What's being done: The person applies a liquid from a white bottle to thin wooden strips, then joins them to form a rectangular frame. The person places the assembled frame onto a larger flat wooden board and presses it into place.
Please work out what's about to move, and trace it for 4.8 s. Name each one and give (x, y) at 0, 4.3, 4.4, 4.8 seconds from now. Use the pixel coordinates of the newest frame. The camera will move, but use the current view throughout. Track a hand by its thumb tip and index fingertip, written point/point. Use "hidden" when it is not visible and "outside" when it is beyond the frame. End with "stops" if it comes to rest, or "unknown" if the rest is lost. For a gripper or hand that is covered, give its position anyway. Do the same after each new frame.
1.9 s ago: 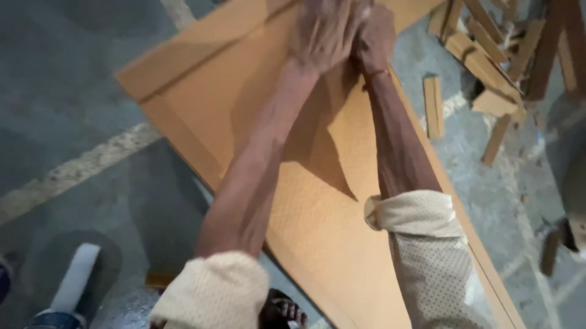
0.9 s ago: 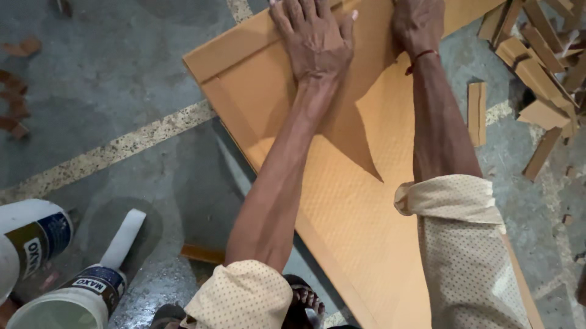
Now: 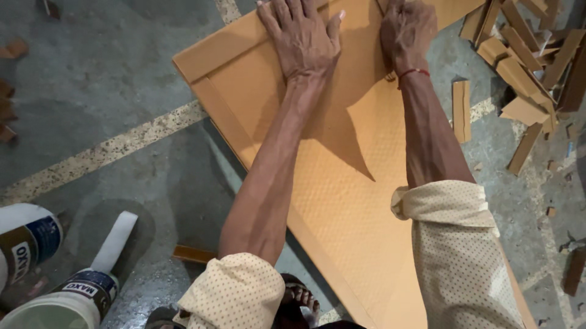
right hand: outside/(402, 22) (434, 72)/(429, 90) (433, 75)/(428, 89) (436, 72)/(433, 78)

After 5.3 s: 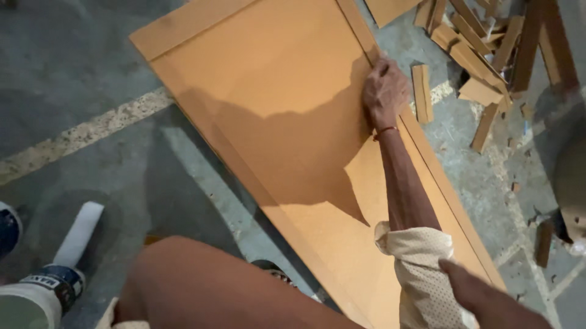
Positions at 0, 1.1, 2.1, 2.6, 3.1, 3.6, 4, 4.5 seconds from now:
large flat tan board with edge frame: (334, 164) (334, 164) (334, 164) (334, 164) (329, 172) (327, 179) (325, 181) (330, 168)
left hand: (375, 264)/(389, 223) (297, 168)/(290, 128) (232, 128)/(191, 106) (232, 130)/(188, 106) (209, 117)/(179, 104) (196, 115)/(160, 99) (192, 113)/(154, 99) (213, 124)/(183, 124)
right hand: (385, 55)/(383, 67) outside outside outside/(354, 9) (343, 1)/(349, 23) (347, 44)/(355, 58) (351, 61)/(359, 75) (356, 55)/(363, 49)

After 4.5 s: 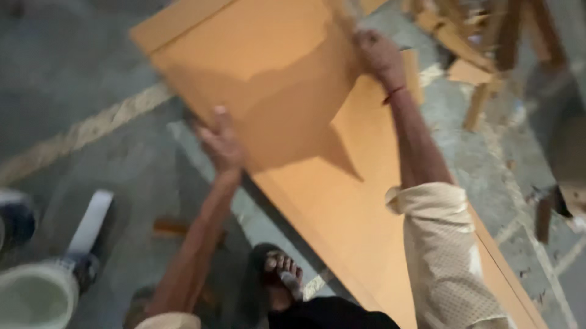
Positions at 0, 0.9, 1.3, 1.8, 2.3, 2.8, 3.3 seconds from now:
large flat tan board with edge frame: (339, 155) (333, 149) (333, 153) (363, 132) (348, 166) (321, 227) (321, 227)
short brown wooden strip: (185, 230) (185, 230) (185, 230) (185, 230) (185, 230) (185, 230) (190, 251)
short brown wooden strip: (207, 297) (207, 297) (207, 297) (207, 297) (207, 297) (207, 297) (179, 294)
left hand: (223, 113)/(195, 115) (237, 137)/(230, 138) (244, 138)/(220, 138) (249, 140)/(236, 141) (145, 306)/(116, 309) (176, 300)/(156, 299) (199, 285)/(172, 284)
right hand: (363, 42)/(369, 36) (359, 19)/(358, 32) (361, 35)/(362, 49) (362, 36)/(371, 41) unknown

